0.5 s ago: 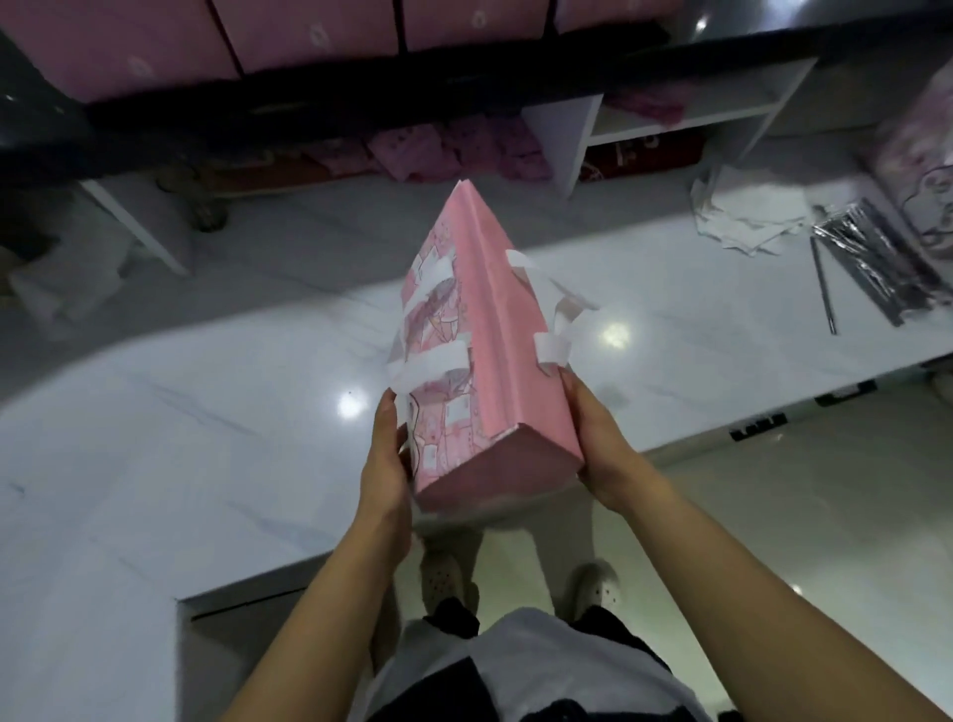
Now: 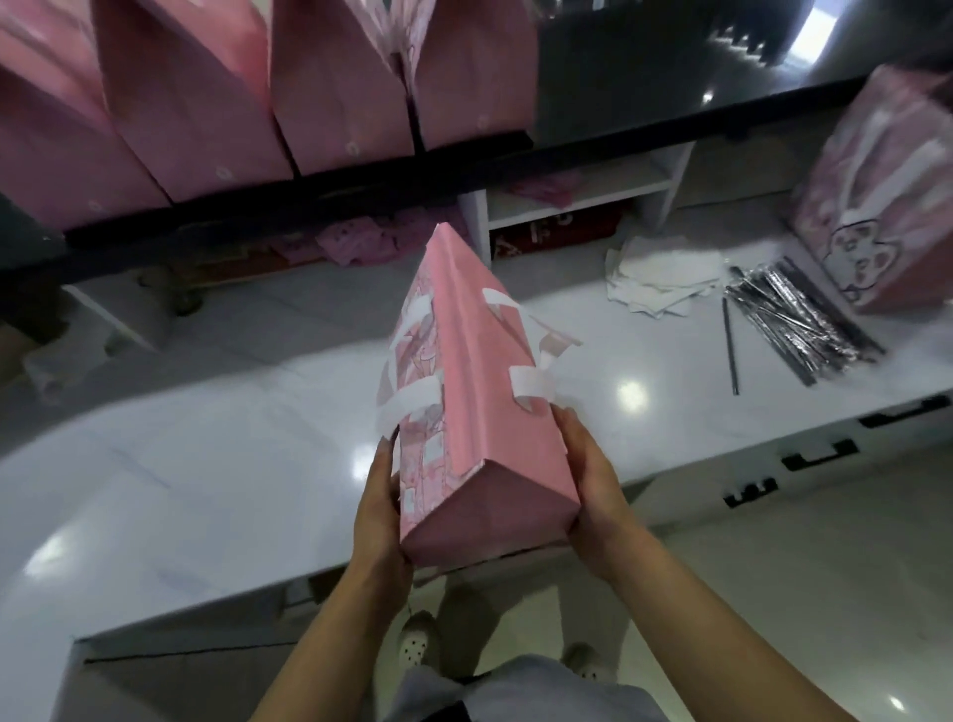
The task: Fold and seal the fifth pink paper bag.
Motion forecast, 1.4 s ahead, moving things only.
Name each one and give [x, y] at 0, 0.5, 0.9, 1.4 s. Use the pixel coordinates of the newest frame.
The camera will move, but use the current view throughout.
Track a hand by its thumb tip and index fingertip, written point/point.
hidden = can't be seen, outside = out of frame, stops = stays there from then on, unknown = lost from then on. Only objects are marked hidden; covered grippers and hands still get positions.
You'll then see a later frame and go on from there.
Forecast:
pink paper bag with white handles: [476, 405] [750, 182] outside outside
left hand: [385, 435]/[431, 443] [631, 212]/[653, 216] [615, 25]/[608, 39] [574, 87]/[559, 74]
right hand: [549, 406]/[505, 425] [876, 225]/[808, 195] outside [657, 29]/outside

